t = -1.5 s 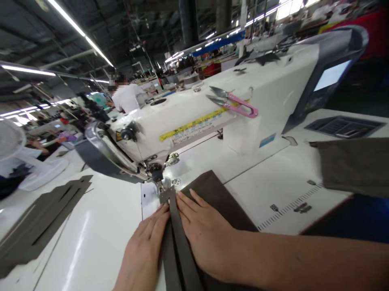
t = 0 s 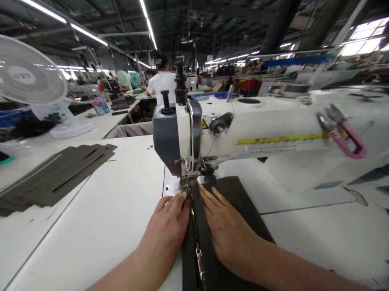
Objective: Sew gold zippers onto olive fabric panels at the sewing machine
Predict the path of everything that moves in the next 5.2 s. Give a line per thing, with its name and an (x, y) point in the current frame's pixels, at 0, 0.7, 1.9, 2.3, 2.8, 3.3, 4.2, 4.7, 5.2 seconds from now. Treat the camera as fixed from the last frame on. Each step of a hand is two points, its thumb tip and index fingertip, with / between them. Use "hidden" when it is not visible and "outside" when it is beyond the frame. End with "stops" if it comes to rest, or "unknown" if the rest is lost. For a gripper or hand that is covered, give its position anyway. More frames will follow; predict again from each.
olive fabric panel with gold zipper: (219, 222) (218, 227) (225, 225) (225, 212) (220, 195) (218, 187) (214, 189) stops
left hand: (186, 211)/(193, 204) (186, 209)/(191, 204) (192, 235)/(192, 224) (190, 221)/(191, 215) (186, 206)/(191, 202) (178, 209)/(189, 201) (190, 220)/(196, 221) (190, 218)/(194, 220) (189, 227)/(194, 227)
right hand: (202, 224)/(187, 200) (201, 220)/(187, 197) (208, 287)/(195, 281) (205, 271)/(190, 259) (199, 235)/(188, 230) (197, 216)/(191, 214) (198, 193)/(197, 198) (197, 186)/(198, 192) (202, 188)/(200, 189)

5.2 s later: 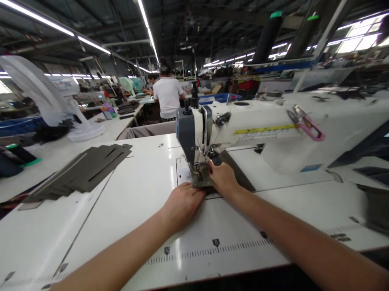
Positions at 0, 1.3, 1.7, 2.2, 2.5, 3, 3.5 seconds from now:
olive fabric panel with gold zipper: (220, 173) (222, 168) (219, 167) (220, 166) (222, 164) stops
left hand: (202, 198)/(205, 200) (198, 184)/(202, 183) (199, 187)/(202, 187) (198, 182)/(200, 184) (196, 177)/(196, 180) (194, 178)/(196, 180) (192, 178)/(195, 180)
right hand: (209, 173)/(207, 175) (208, 184)/(201, 188) (213, 185)/(204, 181) (209, 181)/(201, 180) (207, 172)/(198, 175) (206, 173)/(199, 177) (206, 175)/(201, 176)

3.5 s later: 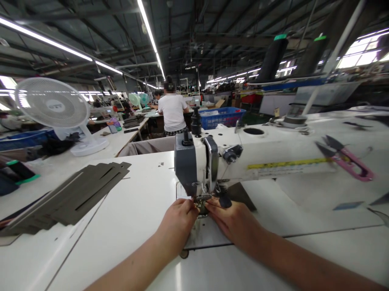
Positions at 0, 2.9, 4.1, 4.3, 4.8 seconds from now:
olive fabric panel with gold zipper: (232, 196) (255, 244) (245, 241) (243, 240) (243, 231)
left hand: (196, 212)/(198, 214) (202, 228)/(208, 223) (201, 219)/(205, 215) (202, 219)/(205, 216) (202, 214)/(201, 217)

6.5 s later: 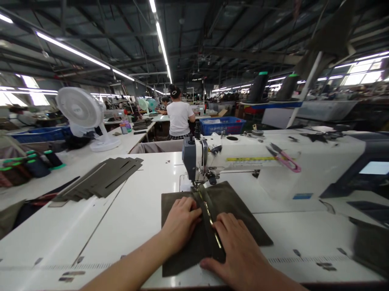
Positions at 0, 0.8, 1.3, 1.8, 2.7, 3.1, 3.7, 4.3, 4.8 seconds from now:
olive fabric panel with gold zipper: (210, 220) (213, 222) (225, 200) (228, 222) (228, 222) (220, 219) (223, 218) (221, 214) (223, 214)
left hand: (199, 217)/(201, 217) (211, 207)/(212, 205) (200, 189)/(201, 190) (198, 232)/(207, 236) (197, 211)/(200, 208) (191, 212)/(200, 195) (194, 212)/(203, 205) (195, 209)/(202, 200) (197, 222)/(204, 216)
right hand: (205, 254)/(213, 231) (222, 193)/(225, 205) (187, 223)/(194, 201) (221, 195)/(216, 185) (231, 182)/(234, 188) (206, 203)/(199, 192) (205, 203)/(201, 193) (203, 201)/(205, 203) (213, 254)/(202, 230)

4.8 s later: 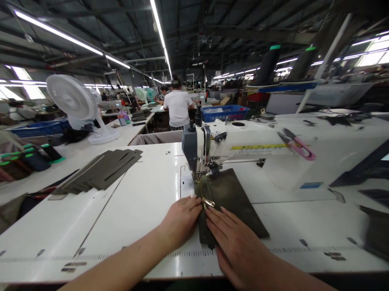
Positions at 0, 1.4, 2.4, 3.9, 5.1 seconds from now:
olive fabric panel with gold zipper: (226, 206) (219, 186) (220, 187) (219, 180) (218, 175)
left hand: (199, 214)/(205, 208) (196, 194)/(202, 191) (194, 201)/(203, 194) (197, 195)/(201, 194) (195, 182)/(198, 185)
right hand: (216, 246)/(204, 222) (207, 201)/(201, 197) (203, 207)/(200, 191) (207, 196)/(203, 190) (205, 185)/(201, 186)

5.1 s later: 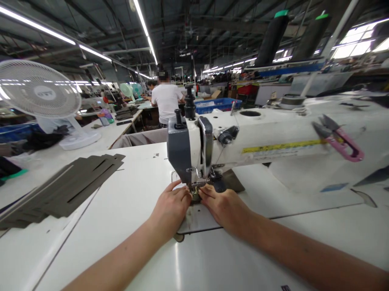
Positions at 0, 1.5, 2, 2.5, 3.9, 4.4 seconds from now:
olive fabric panel with gold zipper: (219, 184) (247, 216) (239, 216) (249, 225) (235, 216) (234, 215)
left hand: (190, 197)/(194, 199) (197, 209)/(201, 223) (249, 259)/(266, 253) (197, 216)/(204, 209) (190, 199)/(196, 203) (188, 198)/(195, 201)
right hand: (204, 198)/(198, 199) (220, 209)/(228, 202) unknown

